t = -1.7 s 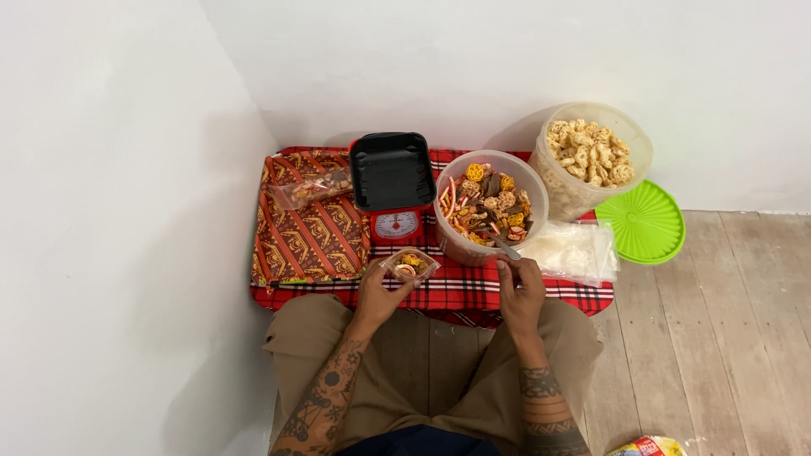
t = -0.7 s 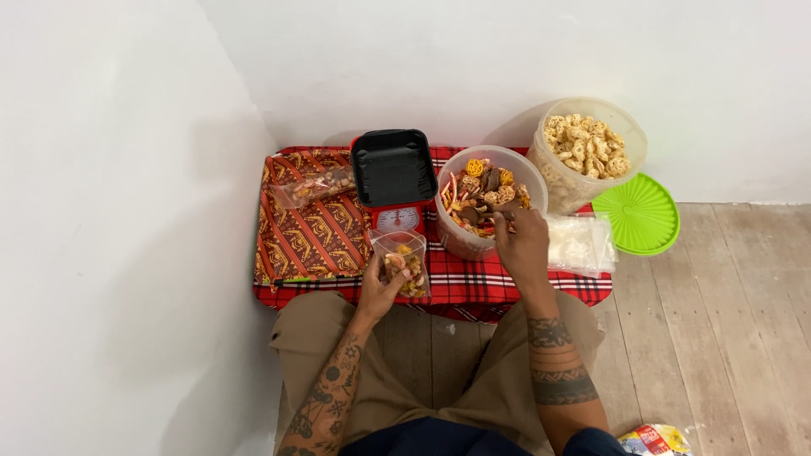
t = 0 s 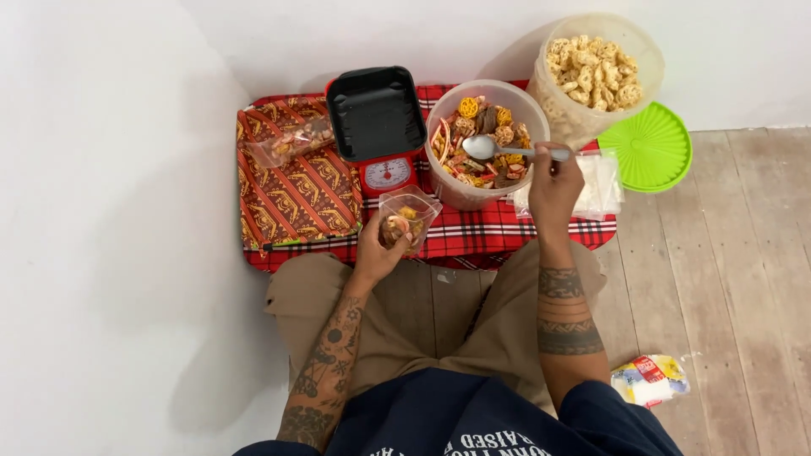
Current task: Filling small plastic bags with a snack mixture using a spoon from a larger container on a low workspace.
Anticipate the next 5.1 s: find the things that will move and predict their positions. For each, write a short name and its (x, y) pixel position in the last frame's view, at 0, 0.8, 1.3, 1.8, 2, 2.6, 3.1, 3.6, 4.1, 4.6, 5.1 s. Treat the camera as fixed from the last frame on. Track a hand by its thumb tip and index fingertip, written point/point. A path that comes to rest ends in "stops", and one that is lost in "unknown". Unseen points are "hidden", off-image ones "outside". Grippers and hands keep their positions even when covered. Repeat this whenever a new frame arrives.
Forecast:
metal spoon: (511, 151) (513, 156) (459, 198) (438, 222) (436, 227) (432, 229) (426, 234) (415, 241) stops
right hand: (541, 150)/(536, 145) (547, 149)/(539, 147) (483, 192)/(478, 188) (449, 221)/(441, 217) (442, 225)/(434, 224) (446, 229)/(431, 224) (449, 229)/(425, 231) (432, 236)/(412, 238) (441, 232)/(419, 229) (434, 236)/(417, 236) (421, 243)/(413, 240)

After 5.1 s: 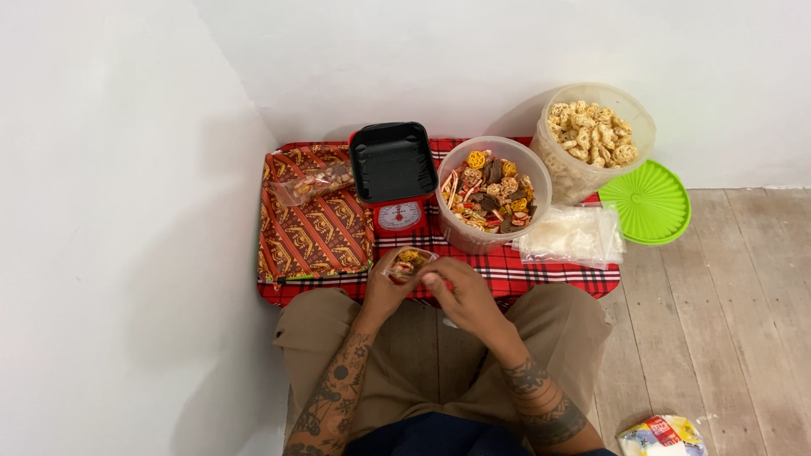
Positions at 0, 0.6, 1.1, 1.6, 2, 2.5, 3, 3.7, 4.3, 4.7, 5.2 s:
small clear plastic bag of snack mix: (408, 265) (408, 264) (408, 265) (405, 268) (379, 221) (389, 140) (391, 142) stops
metal spoon: (423, 275) (510, 246) (497, 228) (506, 238) stops
left hand: (425, 274)/(411, 248) (425, 278)/(410, 249) (426, 278)/(412, 250) (424, 286)/(403, 254) (408, 228)/(380, 201) (403, 161)/(367, 142) (395, 163)/(373, 144) (366, 251)/(371, 251) (395, 266)/(400, 260) stops
right hand: (427, 277)/(420, 274) (571, 251)/(521, 238) (515, 231)/(504, 223) (437, 299)/(443, 278) (412, 235)/(416, 207) (413, 175)/(419, 153) (410, 176)/(414, 158) (453, 279)/(448, 275) (454, 267)/(454, 266) (459, 262)/(458, 263) (462, 262)/(458, 259)

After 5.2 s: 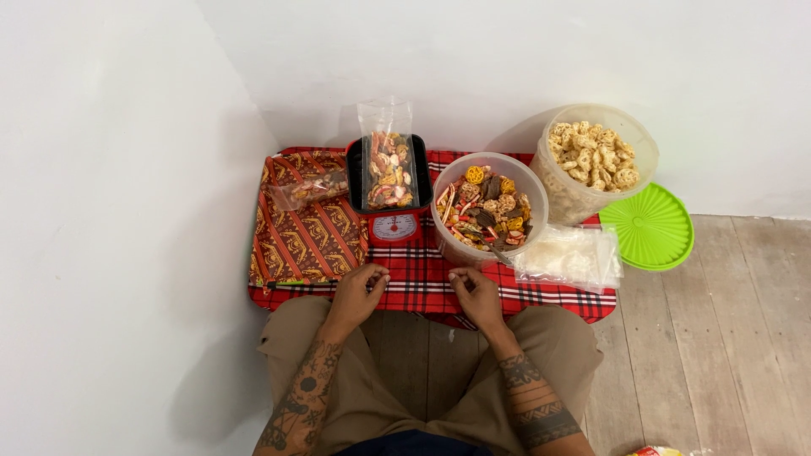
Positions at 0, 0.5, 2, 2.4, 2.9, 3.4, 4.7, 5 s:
small clear plastic bag of snack mix: (388, 161) (388, 161) (388, 161) (391, 157) (396, 189) (411, 285) stops
left hand: (384, 279)/(388, 274) (384, 278)/(388, 273) (366, 209)/(348, 192) (386, 173)/(367, 168) (394, 223)/(357, 181) (404, 300)/(407, 268) (412, 298)/(408, 266) (411, 293)/(406, 266)
right hand: (453, 277)/(450, 274) (454, 277)/(451, 274) (409, 239)/(410, 229) (400, 203)/(412, 181) (398, 220)/(412, 204) (429, 299)/(425, 277) (436, 294)/(427, 274) (436, 290)/(436, 270)

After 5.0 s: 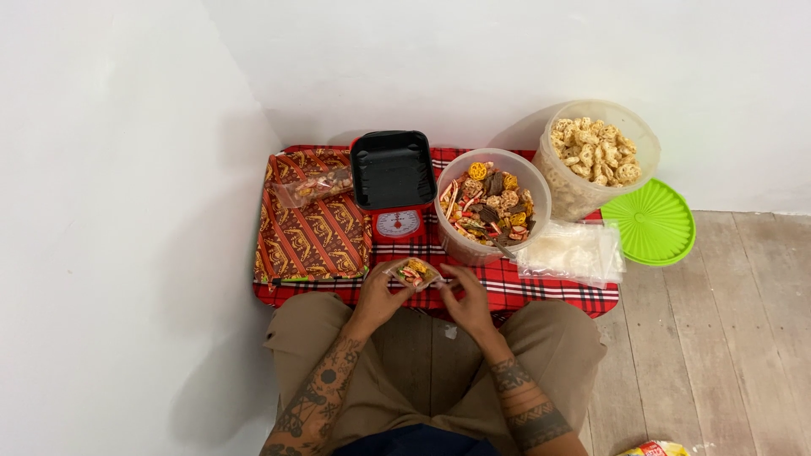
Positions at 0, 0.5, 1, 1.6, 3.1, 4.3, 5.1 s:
small clear plastic bag of snack mix: (413, 274) (411, 271) (410, 271) (382, 262) (407, 272) (398, 260) (408, 266)
metal spoon: (503, 250) (503, 250) (497, 246) (495, 222) (436, 255) (491, 224) (513, 219)
left hand: (415, 288)/(409, 260) (415, 289)/(406, 260) (415, 289)/(406, 260) (381, 263)/(372, 241) (421, 296)/(399, 261) (409, 283)/(395, 256) (415, 288)/(399, 260)
right hand: (440, 284)/(440, 264) (513, 263)/(537, 248) (490, 246)/(492, 240) (497, 217)/(495, 216) (446, 250)/(440, 247) (495, 221)/(496, 222) (552, 214)/(542, 213)

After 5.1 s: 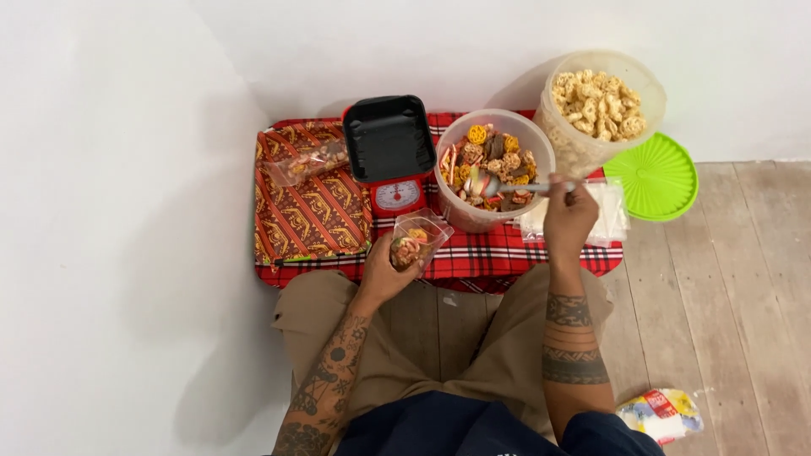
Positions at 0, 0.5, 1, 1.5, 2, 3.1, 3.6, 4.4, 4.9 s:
small clear plastic bag of snack mix: (414, 242) (414, 243) (415, 243) (414, 240) (419, 259) (397, 245) (389, 238) stops
metal spoon: (520, 187) (516, 193) (515, 193) (516, 191) (500, 201) (416, 215) (409, 210) stops
left hand: (423, 263)/(404, 237) (422, 262)/(404, 237) (423, 263)/(404, 239) (421, 261)/(405, 236) (427, 281)/(416, 243) (414, 256)/(400, 227) (404, 252)/(384, 222) stops
right hand: (560, 179)/(549, 179) (553, 181)/(546, 177) (552, 179)/(545, 177) (554, 180)/(548, 176) (547, 187)/(538, 183) (466, 224)/(449, 201) (435, 228)/(441, 222) (436, 236)/(441, 232) (497, 190)/(504, 177)

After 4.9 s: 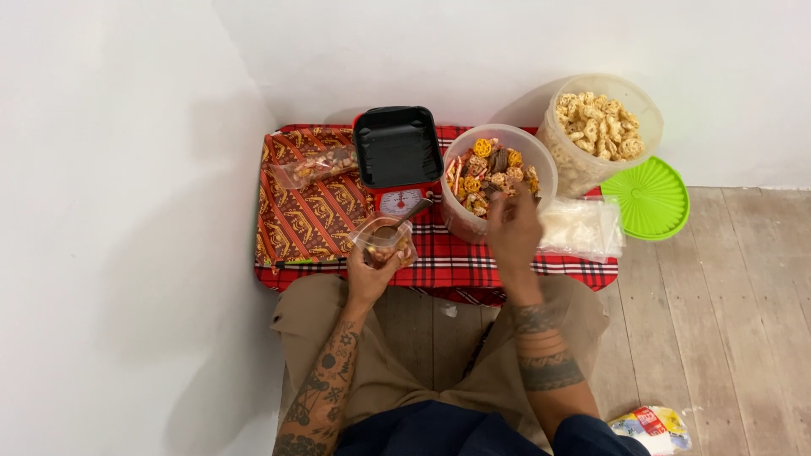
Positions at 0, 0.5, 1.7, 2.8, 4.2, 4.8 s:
small clear plastic bag of snack mix: (385, 242) (385, 241) (369, 235) (374, 237) stops
metal spoon: (409, 214) (404, 216) (391, 212) stops
left hand: (407, 253)/(386, 225) (404, 252)/(383, 227) (394, 246)/(368, 228) stops
right hand: (500, 197)/(507, 184) (424, 247)/(427, 232) (431, 240)/(433, 231) (414, 215)/(435, 185) (432, 216)/(439, 199) (428, 217)/(439, 195)

